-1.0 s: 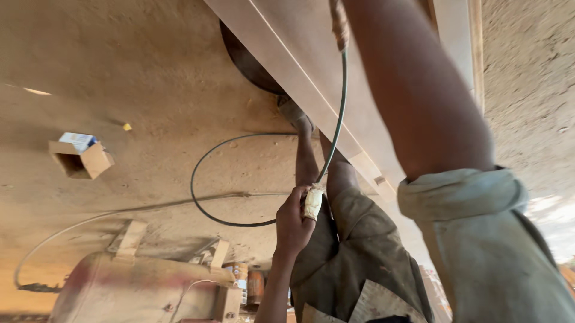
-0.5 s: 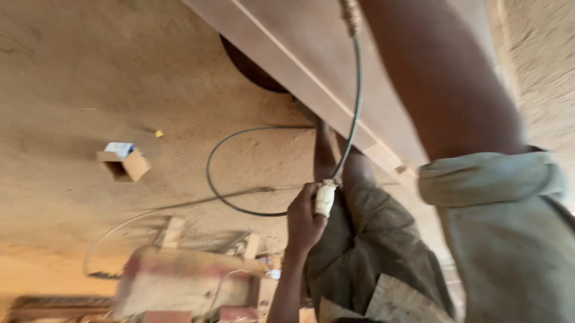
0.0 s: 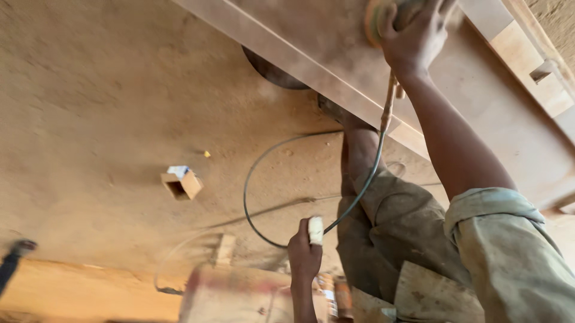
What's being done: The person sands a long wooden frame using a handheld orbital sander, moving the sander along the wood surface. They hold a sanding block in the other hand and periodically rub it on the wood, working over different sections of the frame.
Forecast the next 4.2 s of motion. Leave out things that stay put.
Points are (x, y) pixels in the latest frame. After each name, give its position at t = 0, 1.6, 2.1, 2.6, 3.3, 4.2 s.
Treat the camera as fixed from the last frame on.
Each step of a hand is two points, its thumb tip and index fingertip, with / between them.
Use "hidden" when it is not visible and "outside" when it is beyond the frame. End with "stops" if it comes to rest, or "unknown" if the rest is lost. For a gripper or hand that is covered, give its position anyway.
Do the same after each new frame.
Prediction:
orbital sander: (395, 18) outside outside outside outside outside
small white sanding block: (315, 231) (193, 186) (151, 188) (136, 186) (153, 186) (121, 176)
dark green sander hose: (370, 178) (261, 114) (224, 128) (221, 129) (184, 133) (159, 124)
left hand: (318, 236)/(317, 220) (190, 188)/(193, 171) (145, 193)/(152, 173) (134, 189)/(138, 176) (148, 191)/(154, 178) (119, 179)/(122, 160)
right hand: (394, 14)/outside outside outside outside outside outside

